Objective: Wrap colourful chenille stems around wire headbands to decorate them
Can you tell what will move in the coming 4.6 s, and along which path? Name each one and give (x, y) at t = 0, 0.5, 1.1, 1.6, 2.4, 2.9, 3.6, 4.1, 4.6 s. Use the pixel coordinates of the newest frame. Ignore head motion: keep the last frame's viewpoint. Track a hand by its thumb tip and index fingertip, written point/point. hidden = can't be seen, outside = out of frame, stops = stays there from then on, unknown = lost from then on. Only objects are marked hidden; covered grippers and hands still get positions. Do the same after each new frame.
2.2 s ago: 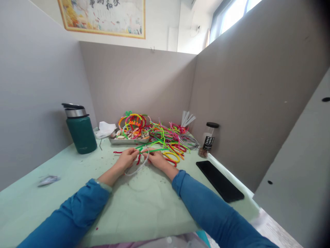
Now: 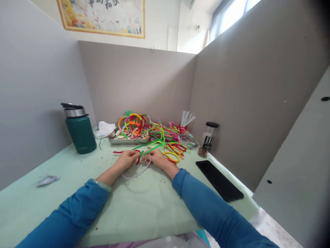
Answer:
green chenille stem: (150, 150) (147, 145) (149, 145) (149, 145) (141, 145) (147, 144) (130, 146) stops

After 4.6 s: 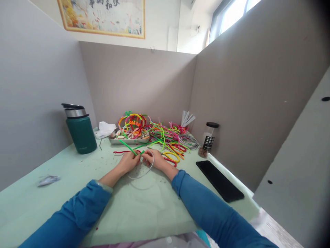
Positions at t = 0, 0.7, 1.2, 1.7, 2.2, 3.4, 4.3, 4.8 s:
white wire headband: (144, 175) (145, 180) (142, 180) stops
green chenille stem: (129, 147) (130, 148) (127, 147) (127, 148) (128, 149) (132, 142) (131, 142) (135, 142)

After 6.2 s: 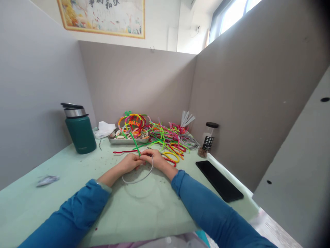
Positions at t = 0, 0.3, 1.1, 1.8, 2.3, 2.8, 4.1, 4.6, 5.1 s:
green chenille stem: (136, 143) (141, 143) (148, 143) (141, 139) stops
left hand: (145, 161)/(144, 167) (146, 161)/(143, 167) (145, 157)/(140, 164) (143, 154)/(139, 161) stops
right hand: (141, 158)/(140, 157) (142, 156)/(143, 157) (145, 152)/(147, 155) (142, 153)/(143, 156) (142, 153)/(143, 157) (141, 154)/(144, 157) stops

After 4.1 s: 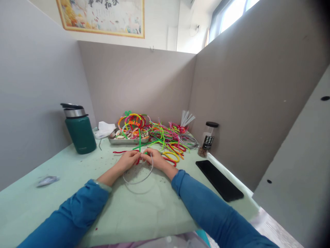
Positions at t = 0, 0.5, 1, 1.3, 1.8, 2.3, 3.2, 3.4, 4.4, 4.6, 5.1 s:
green chenille stem: (140, 140) (140, 140) (140, 140) (140, 140) (133, 140) (133, 141) (138, 140) stops

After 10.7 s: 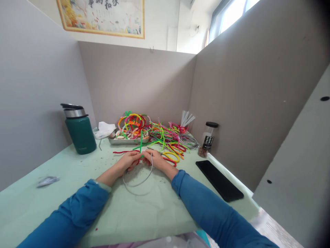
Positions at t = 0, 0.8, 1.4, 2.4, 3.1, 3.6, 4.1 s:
white wire headband: (140, 184) (138, 185) (138, 189) (138, 192) (140, 182) stops
green chenille stem: (141, 143) (143, 147) (146, 147) (146, 160) (143, 149) stops
left hand: (143, 154)/(138, 159) (144, 155)/(140, 160) (145, 158)/(141, 163) (145, 158)/(141, 163) (143, 152)/(139, 155) (143, 151)/(140, 152) (141, 150)/(138, 153)

